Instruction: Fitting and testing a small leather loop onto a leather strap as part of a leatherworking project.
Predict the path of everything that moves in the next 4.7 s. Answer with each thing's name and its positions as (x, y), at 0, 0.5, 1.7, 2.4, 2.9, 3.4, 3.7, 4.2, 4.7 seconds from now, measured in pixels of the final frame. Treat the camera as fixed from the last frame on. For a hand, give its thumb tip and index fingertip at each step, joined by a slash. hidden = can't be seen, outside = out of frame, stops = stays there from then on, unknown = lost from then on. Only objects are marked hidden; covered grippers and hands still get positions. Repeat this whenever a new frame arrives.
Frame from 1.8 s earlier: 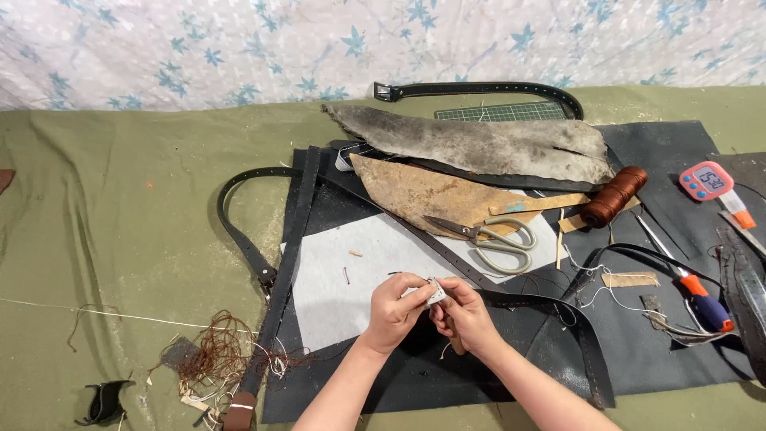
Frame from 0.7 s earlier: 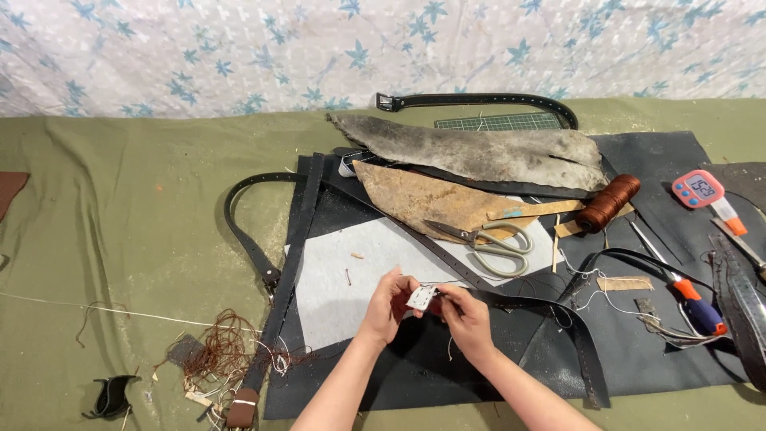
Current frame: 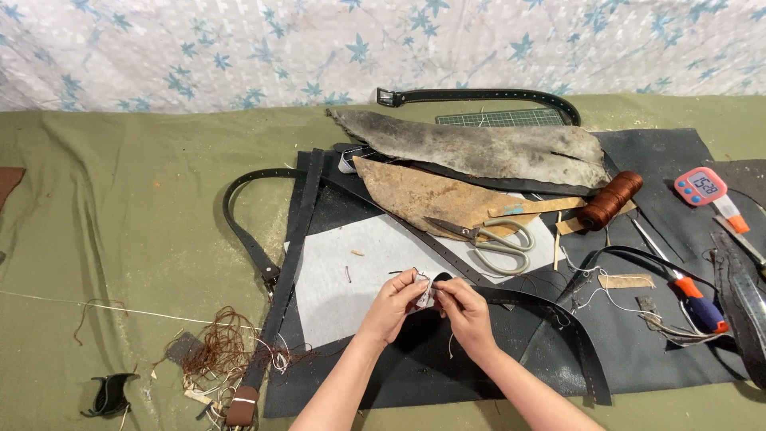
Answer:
black leather strap with pale underside: (548, 305) (546, 307) (546, 308) (544, 309) (542, 309) (501, 306) (500, 304) (500, 304) (467, 295)
length of brown stitching thread: hidden hidden hidden hidden hidden (405, 276) (405, 276) (420, 293) (488, 273)
left hand: (427, 281)/(424, 292) (429, 283)/(422, 295) (422, 279)/(416, 293) (423, 280)/(418, 293) (417, 277)/(413, 292) (395, 261)/(394, 272) (394, 262)/(392, 273) (390, 264)/(391, 268) (358, 253)/(359, 259)
right hand: (440, 294)/(434, 288) (440, 294)/(434, 286) (436, 295)/(431, 291) (440, 294)/(431, 282) (448, 289)/(432, 278) (443, 293)/(440, 271) (423, 308)/(423, 294) (435, 318)/(436, 326) (672, 275)/(641, 295)

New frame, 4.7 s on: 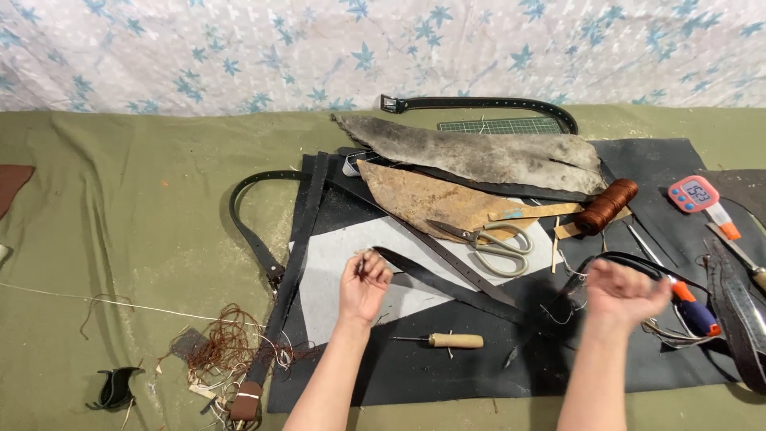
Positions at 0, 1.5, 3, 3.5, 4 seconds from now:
black leather strap with pale underside: (469, 296) (480, 300) (462, 291) (491, 306) (438, 280)
wooden-handled awl: (445, 340) (445, 340) hidden hidden (463, 314)
length of brown stitching thread: (491, 273) (587, 325) stops
left hand: (364, 253)/(364, 259) (410, 263)/(410, 267) (416, 266)/(417, 262) (412, 266)/(413, 267) (444, 290)/(443, 283)
right hand: (668, 278)/(639, 298) (421, 294)/(423, 322) (434, 287)/(437, 275) (424, 316)/(415, 314) (452, 270)/(455, 279)

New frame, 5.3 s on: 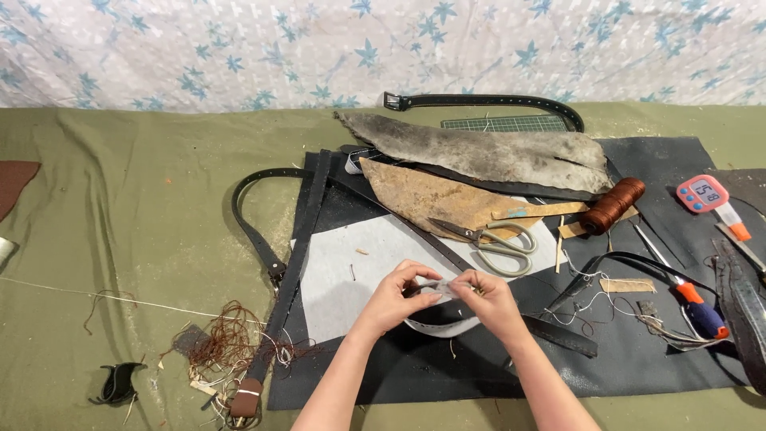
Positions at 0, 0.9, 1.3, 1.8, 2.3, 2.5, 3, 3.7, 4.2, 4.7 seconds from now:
black leather strap with pale underside: (440, 330) (431, 324) (430, 324) (429, 324) (430, 324) (430, 323) (438, 313) (440, 314) (440, 318) (445, 321)
left hand: (438, 299)/(438, 277) (430, 292)/(432, 279) (430, 299)/(432, 287) (430, 300)/(431, 289) (429, 298)/(431, 289) (429, 297)/(430, 288) (434, 285)/(433, 289) (441, 297)/(438, 296) (442, 295)/(436, 298) (447, 298)/(443, 298)
right hand: (452, 284)/(449, 291) (450, 304)/(437, 284) (451, 305)/(436, 291) (451, 306)/(436, 293) (452, 303)/(437, 291) (452, 302)/(438, 289) (451, 293)/(441, 278) (449, 301)/(445, 292) (449, 299)/(444, 299) (455, 298)/(451, 306)

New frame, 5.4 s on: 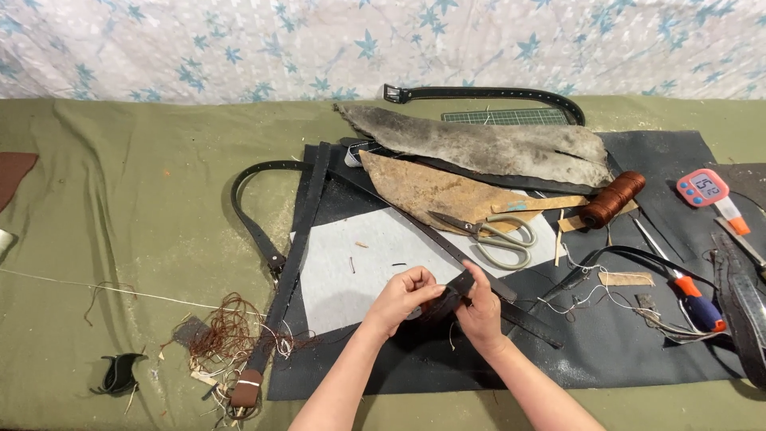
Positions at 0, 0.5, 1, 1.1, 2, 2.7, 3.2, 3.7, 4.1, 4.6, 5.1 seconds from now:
black leather strap with pale underside: (436, 311) (418, 312) (414, 314) (414, 315) (404, 318) (406, 323) (404, 326) (410, 328) (414, 325) (419, 324) (421, 324)
left hand: (443, 289)/(436, 293) (436, 281)/(434, 278) (431, 279)/(432, 282) (429, 277)/(432, 281) (421, 269)/(421, 279) (420, 271)/(420, 275) (418, 269)/(419, 275) (415, 268)/(412, 271) (427, 275)/(429, 276) (432, 280)/(431, 281) (428, 276)/(428, 275)
right hand: (455, 293)/(469, 264) (445, 292)/(459, 277) (441, 291)/(436, 295) (442, 292)/(433, 295) (447, 294)/(434, 279) (446, 297)/(433, 278) (448, 294)/(431, 280) (448, 295)/(439, 281) (437, 286)/(437, 282) (439, 288)/(441, 290) (436, 287)/(436, 284)

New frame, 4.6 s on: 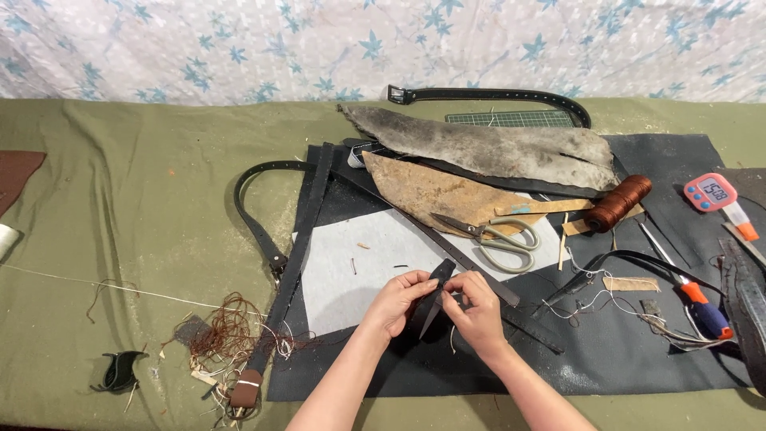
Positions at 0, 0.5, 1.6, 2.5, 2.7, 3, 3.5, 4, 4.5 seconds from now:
black leather strap with pale underside: (421, 326) (424, 326) (426, 327) (426, 331) (428, 328) (429, 328) (440, 326) (439, 296) (436, 301)
length of brown stitching thread: hidden hidden hidden hidden hidden hidden (464, 267) (489, 250) (436, 288)
left hand: (435, 282)/(434, 282) (431, 277)/(431, 276) (436, 278)/(437, 279) (433, 276)/(434, 277) (432, 275)/(433, 275) (438, 278)/(440, 279) (436, 279)/(438, 279) (383, 246)/(387, 245) (396, 247)/(394, 244)
right hand: (442, 289)/(444, 292) (439, 289)/(439, 286) (444, 287)/(446, 285) (470, 268)/(466, 268) (440, 286)/(443, 279) (450, 276)/(448, 278) (495, 257)/(494, 255) (622, 261)/(609, 246) (493, 253)/(492, 235)

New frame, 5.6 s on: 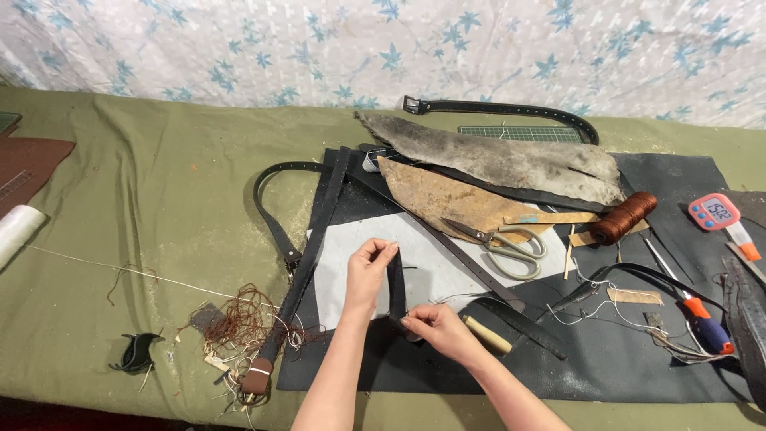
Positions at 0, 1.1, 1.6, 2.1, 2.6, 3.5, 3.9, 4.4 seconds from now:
black leather strap with pale underside: (413, 329) (446, 317) (460, 324) (467, 322) (540, 270) (543, 277) (509, 280) (529, 282)
wooden-handled awl: (481, 330) hidden (537, 363) (438, 322) (592, 259) (572, 270) (532, 262) (460, 281)
length of brown stitching thread: (457, 296) (448, 300) (449, 299) (452, 299) (424, 296) (435, 296) (432, 296) hidden
left hand: (395, 245)/(392, 254) (401, 250)/(397, 264) (401, 252)/(395, 258) (398, 252)/(390, 234) (405, 257)/(409, 250) (412, 264)/(413, 263) (427, 276)/(414, 261) (429, 269)/(430, 266)
right hand: (403, 321)/(406, 333) (450, 313)/(456, 287) (553, 381)/(543, 363) (419, 334)/(406, 326) (573, 276)/(572, 265) (557, 269)/(569, 276) (523, 270)/(526, 248) (462, 281)/(448, 259)

